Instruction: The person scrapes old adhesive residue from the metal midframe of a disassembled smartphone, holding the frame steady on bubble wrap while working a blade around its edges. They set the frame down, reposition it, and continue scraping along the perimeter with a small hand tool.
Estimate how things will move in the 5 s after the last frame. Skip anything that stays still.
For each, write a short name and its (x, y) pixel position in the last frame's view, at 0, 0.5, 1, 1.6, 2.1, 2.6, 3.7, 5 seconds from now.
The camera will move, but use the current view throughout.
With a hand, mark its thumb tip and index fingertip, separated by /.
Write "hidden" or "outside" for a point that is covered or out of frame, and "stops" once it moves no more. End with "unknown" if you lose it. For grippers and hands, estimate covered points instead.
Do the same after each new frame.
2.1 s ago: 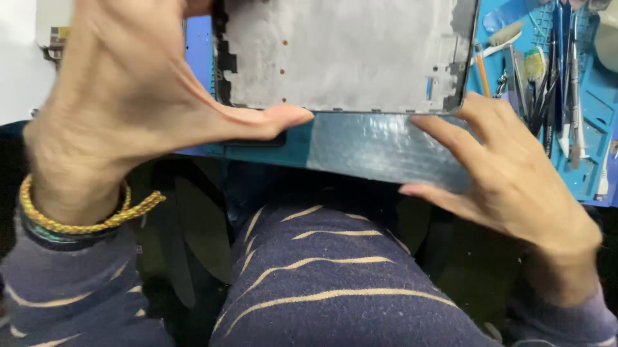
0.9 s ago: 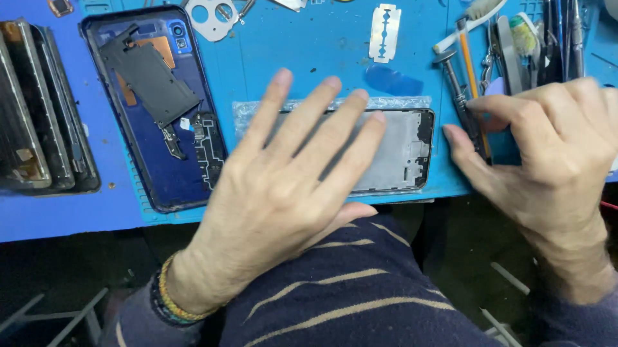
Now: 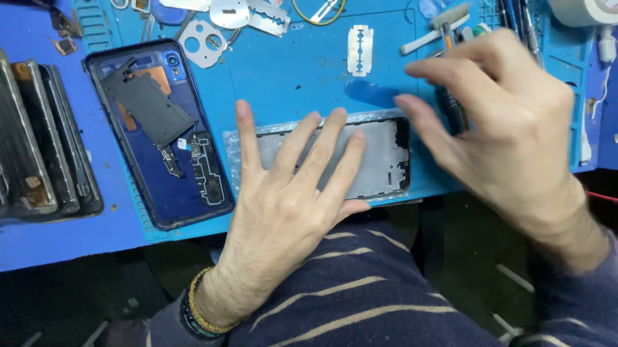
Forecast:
smartphone metal midframe: (328, 160) (347, 162) (335, 166) (351, 170) (354, 178) (341, 181) (326, 165) (325, 167)
blue plastic film piece: (373, 93) (374, 92) (481, 8) stops
metal scraper blade tool: (529, 27) (529, 27) (529, 27) (529, 27) (577, 56) (608, 152) (531, 159) (470, 135)
left hand: (365, 214)/(357, 139) (381, 209)/(369, 131) (379, 200)/(401, 162) (389, 177)/(399, 152) (385, 188)/(400, 163) (378, 187)/(388, 160) (379, 176)/(380, 158) (379, 178)/(381, 160)
right hand: (405, 102)/(418, 67) (374, 103)/(381, 79) outside (537, 93)/(568, 79) (579, 89)/(602, 74) (592, 124)/(610, 100) (531, 151)/(512, 169) (447, 139)/(461, 125)

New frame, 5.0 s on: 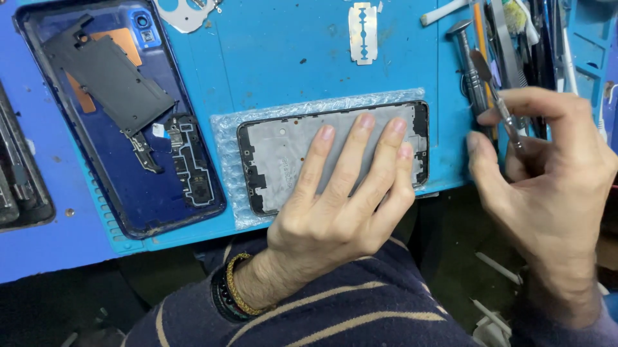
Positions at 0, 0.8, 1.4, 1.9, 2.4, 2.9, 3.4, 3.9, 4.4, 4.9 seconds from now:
smartphone metal midframe: (331, 158) (331, 159) (330, 160) (328, 158) (333, 152) (370, 160) (429, 151) (363, 205) (345, 216) (337, 208)
bubble wrap sheet: (321, 156) (321, 156) (321, 156) (321, 156) (321, 156) (339, 147) (382, 134) (352, 200) (356, 218) (352, 214)
metal scraper blade tool: (508, 120) (420, 137) (444, 119) (497, 137) (543, 99) (501, 135) (526, 18) (394, 70) (512, 147) (475, 202)
left hand: (397, 172)/(400, 150) (392, 170)/(394, 145) (394, 172)/(394, 147) (390, 166)/(393, 150) (342, 227)/(315, 92) (324, 223)/(333, 87) (343, 305)/(422, 124) (313, 264)/(332, 237) (338, 240)/(365, 188) (330, 229)/(346, 182)
right hand: (478, 124)/(496, 109) (426, 137)/(453, 141) (427, 138)/(444, 126) (468, 148)/(476, 153) (518, 111)/(510, 111) (453, 164)/(458, 109) (475, 75)/outside (370, 135)/(373, 69) (528, 117)/(465, 149) (429, 165)/(423, 150)

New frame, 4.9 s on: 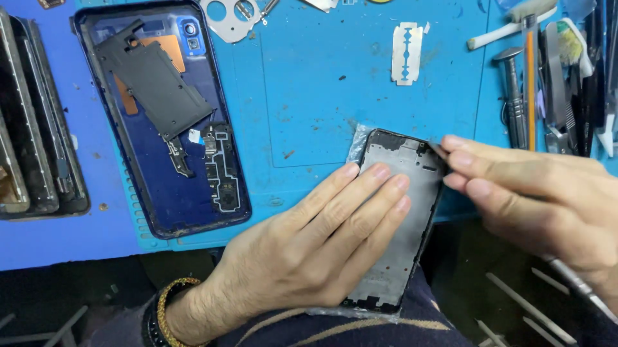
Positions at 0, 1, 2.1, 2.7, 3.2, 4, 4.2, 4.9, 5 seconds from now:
smartphone metal midframe: (394, 222) (376, 223) (369, 222) (370, 224) (369, 226) stops
bubble wrap sheet: (386, 225) (375, 225) (368, 223) (369, 224) stops
metal scraper blade tool: (526, 231) (502, 230) (502, 224) (502, 225) (495, 221) (502, 221) (493, 222) (513, 225) (498, 227)
left hand: (373, 241)/(399, 194) (372, 243)/(390, 198) (372, 239)/(387, 200) stops
right hand: (485, 187)/(485, 172) (456, 206)/(430, 185) (453, 201)/(438, 180) (463, 196)/(446, 179) (455, 192)/(432, 177) (455, 196)/(431, 175) (453, 206)/(428, 177) (476, 187)/(448, 159) (448, 199)/(433, 175)

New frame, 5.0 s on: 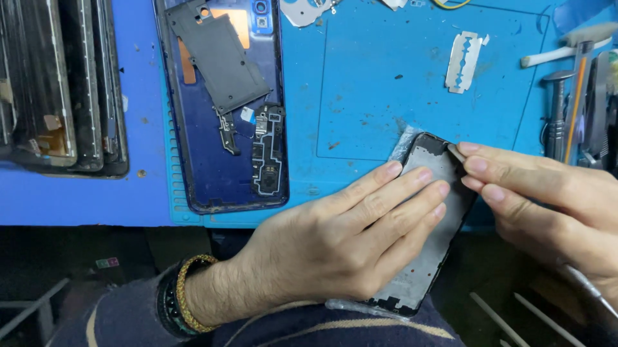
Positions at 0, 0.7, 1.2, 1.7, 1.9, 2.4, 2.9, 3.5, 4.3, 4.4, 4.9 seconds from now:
metal scraper blade tool: (539, 239) (542, 237) (545, 238) (530, 234) (540, 239) (523, 232) (527, 233) (522, 229) (562, 170) (562, 175) (554, 172)
right hand: (485, 208)/(477, 182) (506, 195)/(479, 163) (495, 202)/(478, 185) (490, 216)/(469, 186) (492, 208)/(489, 184) (482, 204)/(463, 176) (483, 194)/(467, 176) (479, 197)/(458, 173) (493, 151)/(496, 154) (483, 146)/(497, 160) (473, 147)/(488, 163)

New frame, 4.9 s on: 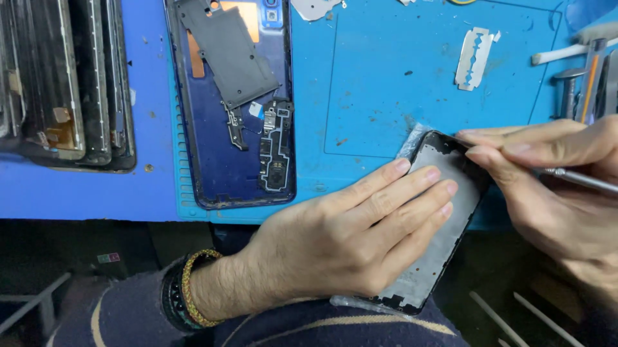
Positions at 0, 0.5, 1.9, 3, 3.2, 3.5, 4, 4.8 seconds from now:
metal scraper blade tool: (560, 173) (552, 187) (552, 200) (533, 195) (549, 212) (562, 211) (533, 239) (491, 254)
left hand: (417, 234)/(436, 201) (415, 233)/(434, 199) (416, 237)/(429, 206) (416, 232)/(433, 200) (419, 238)/(436, 207) (415, 239)/(424, 210) (415, 238)/(430, 205) (417, 240)/(417, 214)
right hand: (479, 147)/(494, 163) (488, 155)/(495, 161) (478, 155)/(484, 152) (469, 153)/(489, 164) (481, 161)/(484, 172) (489, 159)/(510, 165) (479, 193)/(477, 178) (472, 173)/(462, 160)

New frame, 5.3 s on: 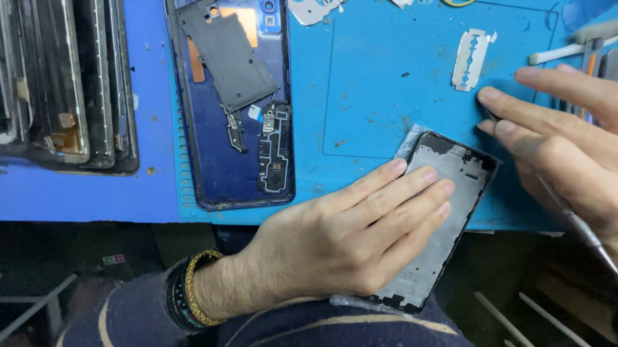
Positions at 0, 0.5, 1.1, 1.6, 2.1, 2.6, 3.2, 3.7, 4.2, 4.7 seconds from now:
metal scraper blade tool: (558, 199) (574, 234) (612, 163) (549, 219) (540, 233) (549, 223) (538, 229) (550, 229) (527, 225) (528, 223)
right hand: (517, 141)/(504, 122) (527, 166)/(529, 165) (598, 162)/(579, 137) (501, 183)/(474, 167) (501, 199)/(497, 183) (492, 192)/(487, 169) (482, 186)/(493, 177) (489, 185)/(501, 173) (469, 191)/(464, 168) (476, 192)/(472, 167)

